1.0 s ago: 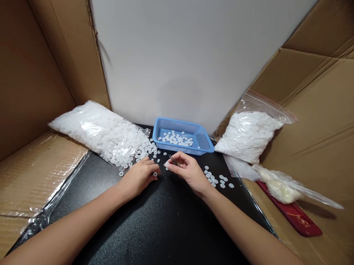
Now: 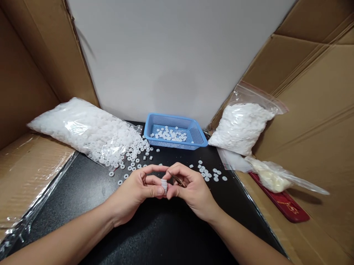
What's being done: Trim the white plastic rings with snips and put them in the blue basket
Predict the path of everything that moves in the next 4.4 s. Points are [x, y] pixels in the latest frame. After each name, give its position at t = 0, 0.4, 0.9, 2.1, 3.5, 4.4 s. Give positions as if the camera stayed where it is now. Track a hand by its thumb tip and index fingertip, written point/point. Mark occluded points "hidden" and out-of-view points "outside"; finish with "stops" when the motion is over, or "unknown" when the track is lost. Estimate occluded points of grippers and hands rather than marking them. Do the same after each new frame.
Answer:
small metal snips: [178, 180] [178, 192] [180, 191] [182, 191] [184, 186] [179, 171]
stack of white plastic rings: [164, 185] [164, 186] [165, 191] [168, 195] [171, 188] [165, 177]
left hand: [172, 190]/[170, 171] [168, 180]/[171, 167] [168, 182]/[171, 165] [174, 192]/[175, 168] [173, 195]/[176, 169] [171, 182]/[168, 172]
right hand: [161, 193]/[166, 182] [160, 196]/[164, 183] [160, 204]/[164, 186] [164, 207]/[167, 188] [165, 197]/[172, 183] [180, 173]/[171, 159]

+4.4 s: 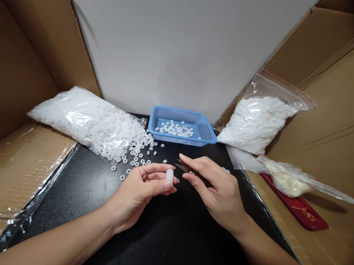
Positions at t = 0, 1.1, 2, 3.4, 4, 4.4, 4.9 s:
small metal snips: [186, 169] [181, 178] [182, 180] [207, 175] [167, 168] [155, 166] [149, 171]
left hand: [178, 182]/[173, 170] [180, 191]/[177, 173] [180, 189]/[177, 173] [169, 115]/[169, 114] [116, 174]/[120, 175] [119, 180]/[125, 176] [127, 176]/[130, 180]
right hand: [187, 171]/[178, 156] [191, 178]/[174, 166] [192, 179]/[177, 169] [192, 166]/[191, 172] [160, 167]/[157, 171] [149, 167]/[147, 166] [145, 171]/[141, 170]

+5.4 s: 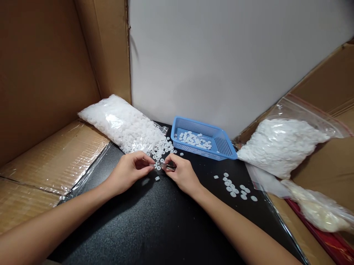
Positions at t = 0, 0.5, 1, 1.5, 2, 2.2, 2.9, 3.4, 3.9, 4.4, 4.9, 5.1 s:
small metal snips: [170, 168] [215, 178] [223, 184] [215, 194] [214, 200] [214, 201] [217, 207] [221, 203] [217, 203] [216, 199] [219, 193] [223, 186]
stack of white plastic rings: hidden [196, 177] [202, 182] [198, 182] [197, 189] [199, 191] [204, 196] [206, 197] [203, 198] [203, 196] [199, 190] [199, 184]
left hand: [155, 168]/[154, 167] [204, 179]/[191, 174] [211, 182]/[204, 173] [206, 182]/[200, 170] [209, 181]/[206, 175] [208, 181]/[208, 175] [214, 194]/[212, 183] [212, 186]/[208, 189] [212, 191]/[198, 189] [210, 183]/[201, 183] [210, 190]/[207, 193] [208, 184]/[208, 183]
right hand: [166, 168]/[167, 167] [195, 179]/[199, 175] [202, 187]/[204, 177] [190, 194]/[198, 177] [191, 199]/[197, 183] [193, 198]/[200, 184] [195, 205]/[205, 189] [196, 207]/[206, 191] [195, 210]/[202, 190] [198, 210]/[200, 190] [199, 200]/[201, 180] [202, 189]/[208, 184]

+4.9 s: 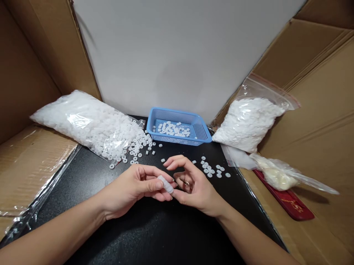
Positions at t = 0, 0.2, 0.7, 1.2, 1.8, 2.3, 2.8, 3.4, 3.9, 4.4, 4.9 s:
small metal snips: [186, 183] [190, 175] [186, 183] [186, 180] [186, 177] [186, 177] [190, 169] [205, 159] [187, 174] [180, 174] [177, 176]
stack of white plastic rings: [166, 184] [166, 179] [163, 173] [165, 175] [166, 177] [166, 178] [177, 173] [189, 161] [174, 180] [167, 173] [169, 177]
left hand: [172, 183]/[174, 186] [171, 178]/[173, 176] [169, 173]/[170, 168] [164, 178]/[169, 167] [167, 182]/[170, 177] [168, 182]/[171, 179] [166, 170]/[168, 166] [183, 160]/[186, 147] [174, 183]/[179, 180] [173, 178]/[172, 177] [176, 183]/[173, 183]
right hand: [169, 193]/[169, 173] [171, 182]/[175, 177] [169, 182]/[168, 175] [168, 178]/[168, 173] [169, 178]/[173, 177] [168, 180]/[167, 177] [173, 173]/[176, 172] [188, 160]/[187, 160] [176, 181]/[179, 181] [182, 177]/[175, 167] [183, 180]/[174, 171]

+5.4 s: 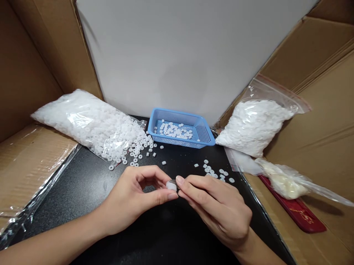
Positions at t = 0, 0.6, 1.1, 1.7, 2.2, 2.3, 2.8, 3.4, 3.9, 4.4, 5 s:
left hand: [179, 193]/[175, 193] [179, 194]/[179, 187] [179, 190]/[177, 181] [180, 190]/[173, 185] [180, 191]/[173, 184] [180, 190]/[173, 185] [180, 189]/[175, 185] [180, 191]/[176, 186] [181, 195]/[176, 187] [181, 197]/[175, 188] [179, 199]/[175, 195]
right hand: [185, 187]/[173, 182] [187, 187]/[174, 177] [187, 185]/[176, 171] [186, 187]/[174, 177] [186, 186]/[175, 180] [186, 187]/[176, 180] [187, 187]/[177, 179] [188, 188]/[177, 178] [189, 189]/[177, 180] [189, 189]/[176, 180] [188, 192]/[176, 183]

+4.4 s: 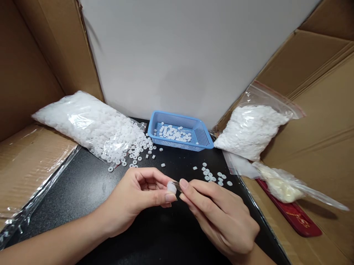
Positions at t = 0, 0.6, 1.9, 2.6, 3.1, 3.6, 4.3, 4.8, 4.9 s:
small metal snips: [178, 187] [176, 188] [171, 192] [203, 182] [188, 182] [190, 173] [177, 187] stops
stack of white plastic rings: [171, 188] [170, 190] [165, 194] [168, 188] [171, 187] [169, 187] stops
left hand: [181, 199]/[175, 190] [178, 200]/[175, 197] [169, 203]/[166, 203] [169, 190]/[174, 185] [170, 189]/[176, 188] [173, 192]/[175, 187] [175, 196]/[171, 192] stops
right hand: [188, 191]/[176, 181] [188, 194]/[176, 185] [181, 197]/[170, 188] [188, 176]/[182, 173] [170, 186]/[178, 183] [188, 178]/[175, 167] [184, 187]/[173, 169] [182, 188]/[170, 171] [182, 188]/[170, 171]

